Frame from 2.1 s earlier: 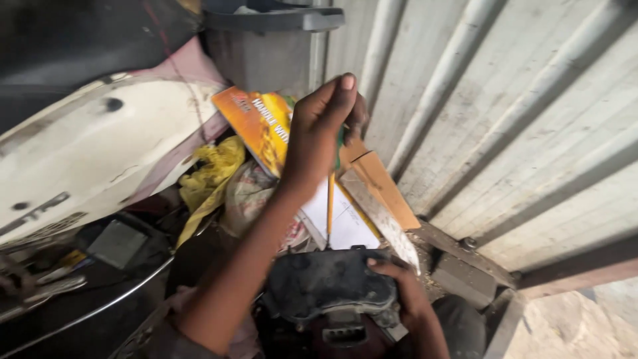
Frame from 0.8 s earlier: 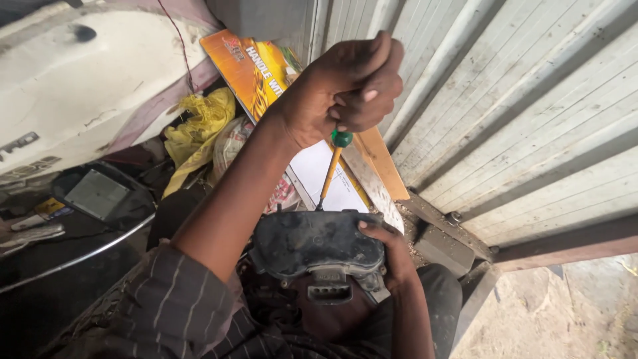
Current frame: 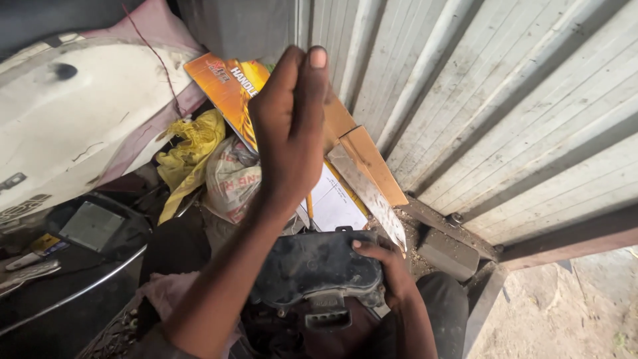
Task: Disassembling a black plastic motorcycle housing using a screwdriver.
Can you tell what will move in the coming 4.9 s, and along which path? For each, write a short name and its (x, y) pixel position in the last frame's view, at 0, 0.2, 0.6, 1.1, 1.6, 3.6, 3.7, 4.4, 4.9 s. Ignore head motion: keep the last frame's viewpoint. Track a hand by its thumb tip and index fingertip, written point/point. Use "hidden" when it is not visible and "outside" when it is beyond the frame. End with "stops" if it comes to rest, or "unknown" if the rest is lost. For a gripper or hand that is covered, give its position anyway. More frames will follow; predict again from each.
green-handled screwdriver with yellow shaft: (309, 199) (309, 165) (307, 144) (306, 153) (308, 143) hidden hidden (251, 299) (252, 304)
left hand: (318, 64)/(322, 107) (308, 46)/(307, 104) (310, 20)/(310, 76) (309, 36)/(316, 86) (311, 24)/(315, 74) unknown
right hand: (356, 247)/(348, 240) (357, 247)/(352, 240) (357, 248)/(352, 242) (359, 249)/(357, 241) (359, 249)/(354, 245) (330, 297)/(332, 242) (321, 283)/(332, 245) (328, 293)/(334, 260) (333, 293)/(344, 268)

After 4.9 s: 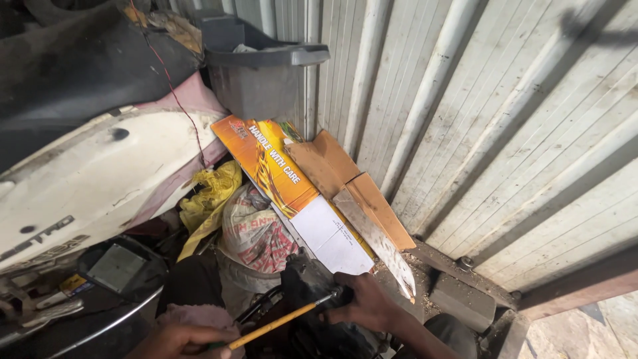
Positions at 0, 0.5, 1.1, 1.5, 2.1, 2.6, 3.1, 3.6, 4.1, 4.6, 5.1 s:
green-handled screwdriver with yellow shaft: (253, 335) (255, 316) (277, 296) (304, 278) (300, 274) (302, 289) (301, 288) (307, 288) (291, 291) (298, 297) (299, 296)
black plastic motorcycle housing: (321, 304) (334, 315) (344, 315) (346, 305) (348, 299) (345, 307) stops
left hand: (221, 357)/(237, 341) (221, 322)/(233, 315) (258, 307)/(265, 292) (290, 284)/(290, 280) (283, 273)/(281, 278) (286, 300)/(294, 291) (276, 300)/(280, 290) (244, 307)/(286, 281) (272, 302)/(275, 292) (277, 315)/(282, 294) (253, 317)/(279, 296)
right hand: (328, 320)/(339, 297) (336, 314)/(343, 293) (347, 319)/(358, 306) (352, 306)/(359, 298) (346, 298)/(357, 290) (344, 304)/(355, 292) (344, 300)/(357, 294) (341, 303)/(358, 297) (340, 305)/(357, 294) stops

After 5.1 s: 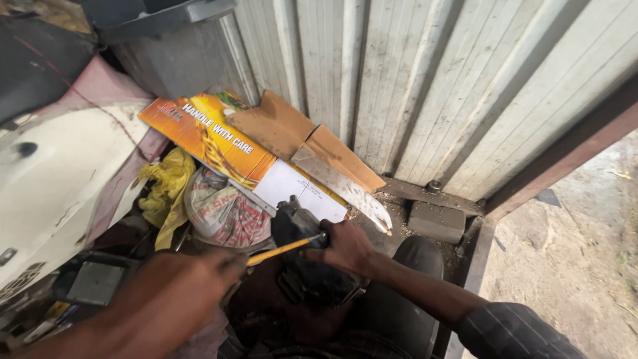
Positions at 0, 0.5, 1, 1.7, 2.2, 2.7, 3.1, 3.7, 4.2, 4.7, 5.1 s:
green-handled screwdriver with yellow shaft: (259, 258) (254, 268) (251, 270) (258, 259) (261, 259) (247, 259) (251, 263) (263, 259) (255, 261) (259, 257) (271, 255)
left hand: (217, 292)/(239, 264) (240, 280)/(237, 281) (242, 292)/(242, 260) (243, 284)/(244, 272) (210, 297)/(239, 263) (233, 275)/(239, 269) (244, 290)/(240, 267) (241, 289)/(250, 255) (240, 279)/(246, 264) (250, 275)/(238, 257) (239, 289)/(243, 268)
right hand: (305, 257)/(326, 241) (306, 258)/(323, 241) (305, 257)/(321, 237) (303, 257)/(323, 238) (304, 257)/(323, 242) (305, 252)/(322, 232) (304, 254)/(322, 235) (308, 254)/(324, 233) (308, 251)/(324, 226) (306, 252)/(327, 234) (308, 251)/(325, 228)

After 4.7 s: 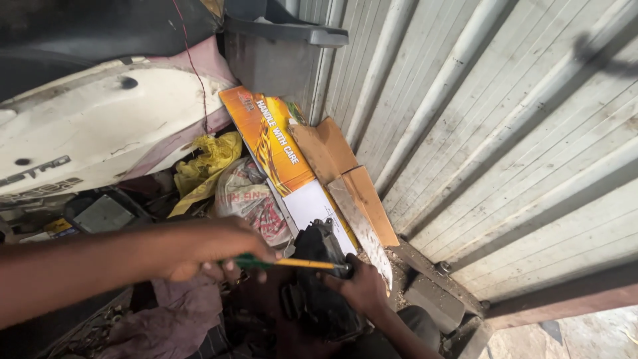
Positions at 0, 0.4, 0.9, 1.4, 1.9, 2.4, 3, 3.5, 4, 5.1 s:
green-handled screwdriver with yellow shaft: (283, 261) (299, 265) (286, 258) (291, 270) (287, 265) (296, 262) (280, 265) (285, 264) (290, 262) (283, 268)
left hand: (270, 274)/(265, 251) (258, 282)/(271, 264) (271, 274)/(269, 266) (275, 283)/(267, 271) (262, 276)/(268, 266) (250, 270)/(267, 259) (271, 270)/(266, 275) (254, 276)/(273, 260) (246, 275)/(255, 270) (260, 286)/(264, 265)
right hand: (321, 278)/(344, 271) (322, 278)/(345, 264) (322, 276)/(350, 258) (323, 280)/(347, 264) (323, 278)/(346, 271) (323, 279)/(344, 270) (320, 281)/(344, 268) (321, 279)/(346, 261) (320, 283)/(342, 266) (318, 283)/(339, 270)

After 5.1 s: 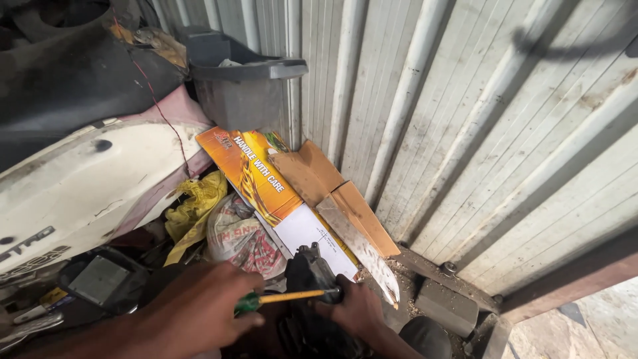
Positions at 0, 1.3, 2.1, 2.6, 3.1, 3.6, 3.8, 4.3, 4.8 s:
green-handled screwdriver with yellow shaft: (273, 298) (267, 304) (263, 310) (254, 315) (254, 315) (273, 318) (264, 314) (274, 313) (255, 316)
left hand: (252, 321)/(254, 298) (210, 344)/(246, 302) (224, 333)/(244, 307) (238, 326)/(243, 326) (236, 340)/(244, 310) (226, 344)/(249, 307) (242, 345)/(250, 313) (234, 354)/(248, 313) (247, 326)/(248, 325)

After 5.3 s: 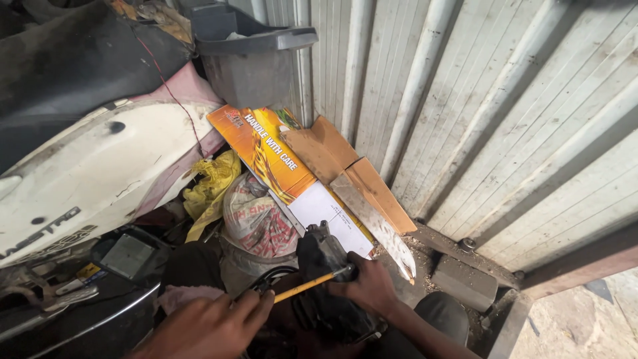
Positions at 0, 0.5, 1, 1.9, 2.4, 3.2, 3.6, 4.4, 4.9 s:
green-handled screwdriver with yellow shaft: (279, 297) (241, 326) (244, 317) (253, 325) (262, 329) (255, 329) (248, 339) (248, 330) (263, 320)
black plastic motorcycle housing: (329, 282) (319, 279) (317, 280) (323, 275) (322, 278) (316, 275) (316, 283) (316, 278) (323, 277)
left hand: (246, 328)/(259, 297) (220, 341)/(232, 332) (214, 352)/(230, 320) (242, 349)/(241, 327) outside/(252, 329) outside/(250, 334) (234, 349)/(240, 344) (235, 349)/(244, 341) outside/(247, 318)
right hand: (330, 288)/(345, 268) (316, 294)/(333, 266) (315, 293)/(333, 263) (323, 292)/(339, 257) (325, 291)/(341, 252) (320, 295)/(335, 254) (318, 297)/(332, 264) (320, 295)/(337, 255) (324, 291)/(341, 252)

